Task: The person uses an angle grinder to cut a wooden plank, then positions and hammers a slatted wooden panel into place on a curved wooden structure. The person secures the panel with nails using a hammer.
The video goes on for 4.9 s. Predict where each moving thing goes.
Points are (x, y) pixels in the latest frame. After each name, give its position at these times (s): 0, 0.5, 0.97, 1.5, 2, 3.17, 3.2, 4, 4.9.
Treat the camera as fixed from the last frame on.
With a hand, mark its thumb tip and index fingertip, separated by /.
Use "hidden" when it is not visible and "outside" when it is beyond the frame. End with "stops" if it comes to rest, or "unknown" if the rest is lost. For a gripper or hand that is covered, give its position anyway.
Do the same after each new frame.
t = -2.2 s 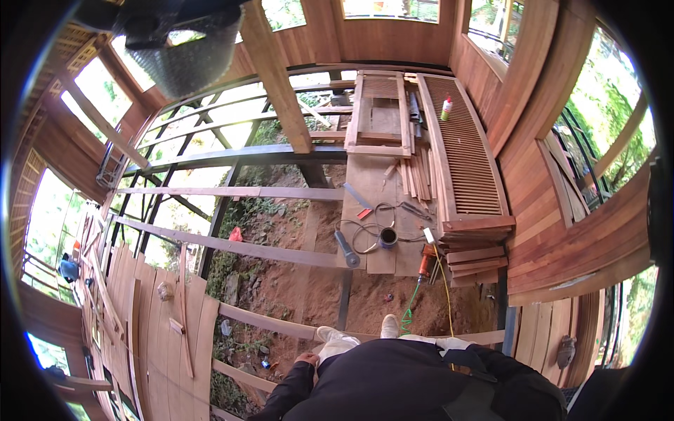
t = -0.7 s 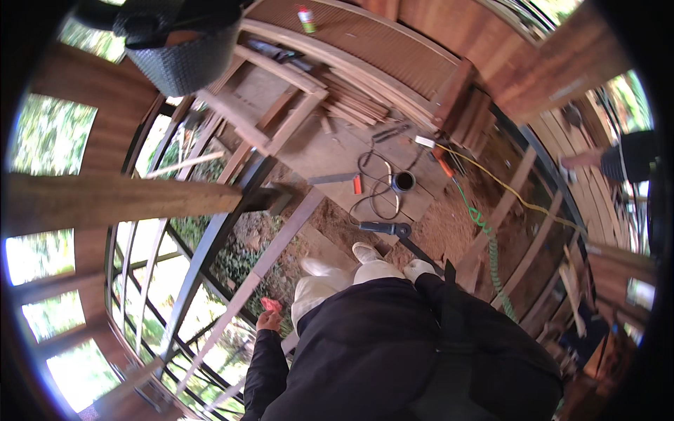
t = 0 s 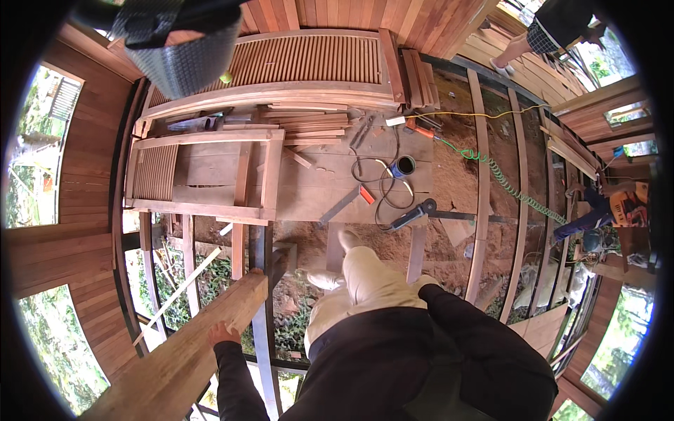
angle grinder: (414, 215) (414, 215) (436, 215) (423, 210) (313, 188) (297, 222) (298, 222) (282, 215) (279, 210)
left hand: (233, 330)/(225, 323) (259, 293)/(246, 286) (279, 223)/(261, 219) (284, 229)/(272, 219) (332, 217)/(326, 201) (295, 230)/(304, 218) (295, 230)/(305, 219) (309, 218)/(303, 220) (305, 213)/(301, 215)
right hand: (410, 285)/(418, 284) (408, 254)/(414, 256) (417, 222)/(424, 226) (400, 216)/(408, 213) (315, 215)/(313, 202) (300, 232)/(300, 229) (300, 232)/(301, 230) (281, 223)/(281, 221) (277, 219)/(277, 218)

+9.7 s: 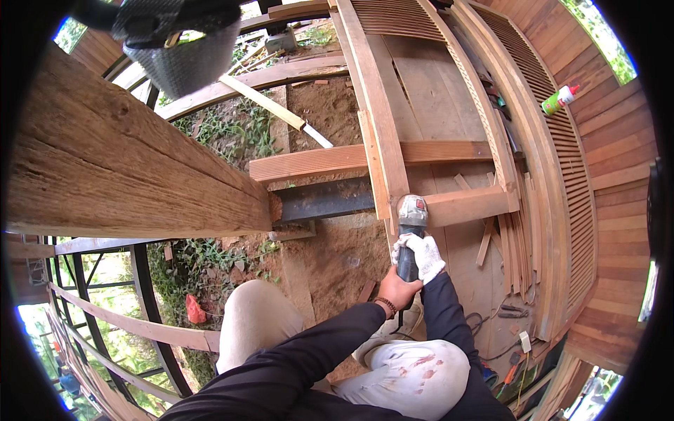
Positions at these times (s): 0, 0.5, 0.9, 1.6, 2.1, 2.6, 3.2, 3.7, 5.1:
angle grinder: (411, 234) (410, 229) (408, 229) (405, 224) (414, 236) (406, 232) (418, 236) (416, 235) (450, 284)
left hand: (417, 281)/(404, 271) (419, 277)/(407, 266) (417, 277)/(406, 267) (418, 270)/(407, 260) (420, 284)/(405, 273) (416, 281)/(402, 270) (422, 286)/(406, 272) (419, 282)/(405, 270) (421, 321)/(416, 293)
right hand: (402, 238)/(400, 238) (402, 235)/(401, 234) (402, 235)/(400, 234) (398, 230)/(397, 231) (405, 240)/(402, 242) (398, 239)/(398, 238) (409, 241)/(406, 242) (411, 237)/(408, 237) (441, 276)/(445, 277)

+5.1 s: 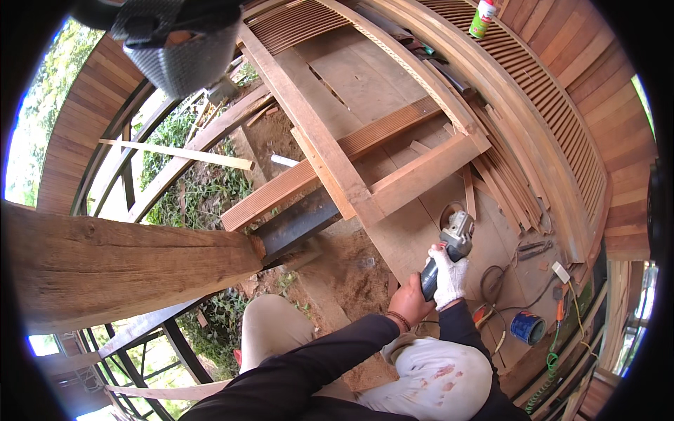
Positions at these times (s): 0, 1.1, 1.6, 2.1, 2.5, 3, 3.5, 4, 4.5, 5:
angle grinder: (447, 253) (482, 281) (483, 284) (480, 283) (482, 285) (484, 285) (488, 286) (465, 274) (476, 282) (491, 259)
left hand: (432, 299)/(418, 273) (379, 227)/(372, 191) (390, 200)/(394, 174) (386, 204)/(390, 175) (362, 231)/(354, 199) (360, 229)/(345, 203) (351, 204)/(349, 202) (321, 189)/(318, 194) (353, 209)/(340, 197) (374, 214)/(373, 180)
right hand: (432, 249)/(438, 247) (479, 285)/(478, 275) (480, 288)/(476, 276) (477, 288)/(474, 276) (481, 293)/(474, 283) (475, 294)/(477, 292) (473, 296)/(476, 297) (451, 285)/(454, 288) (463, 291)/(469, 291) (480, 266)/(483, 268)

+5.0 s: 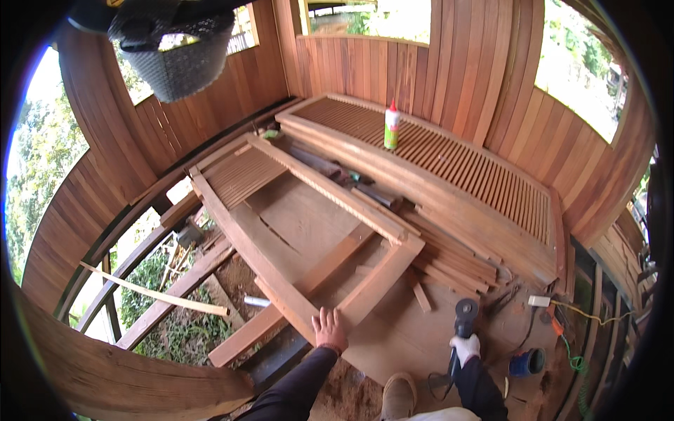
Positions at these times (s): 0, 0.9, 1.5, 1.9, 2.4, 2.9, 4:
angle grinder: (463, 330) (471, 329) (478, 334) (477, 325) (463, 364) hidden hidden
thin wooden slat: hidden hidden hidden hidden (454, 276) (437, 275) (445, 285)
left hand: (343, 334)/(333, 307) (301, 404)/(297, 392) outside/(253, 407) unknown
right hand: (454, 341)/(459, 341) (460, 353)/(473, 348) (461, 373)/(477, 361) (452, 352)/(458, 346) (428, 275)/(433, 266) (444, 281)/(445, 272) (456, 280)/(456, 281)

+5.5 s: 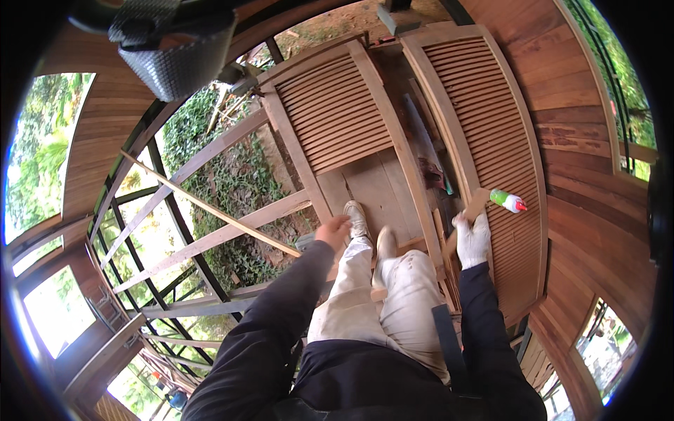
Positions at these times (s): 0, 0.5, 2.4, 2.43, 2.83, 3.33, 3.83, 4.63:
thin wooden slat: (467, 219) (385, 191) (363, 173) stops
left hand: (347, 224)/(347, 219) (352, 198)/(356, 199) (329, 185)/(330, 184) (329, 184)/(330, 183) (337, 181)/(339, 180) (362, 174)/(369, 156) (355, 172)/(366, 158) (352, 175)/(361, 162)
right hand: (461, 215)/(461, 215) (405, 177)/(402, 177) (392, 159)/(390, 159) (392, 158)/(390, 158) (391, 156)/(388, 157) (385, 162)/(383, 162) (381, 157)/(378, 159) (377, 175)/(377, 176)

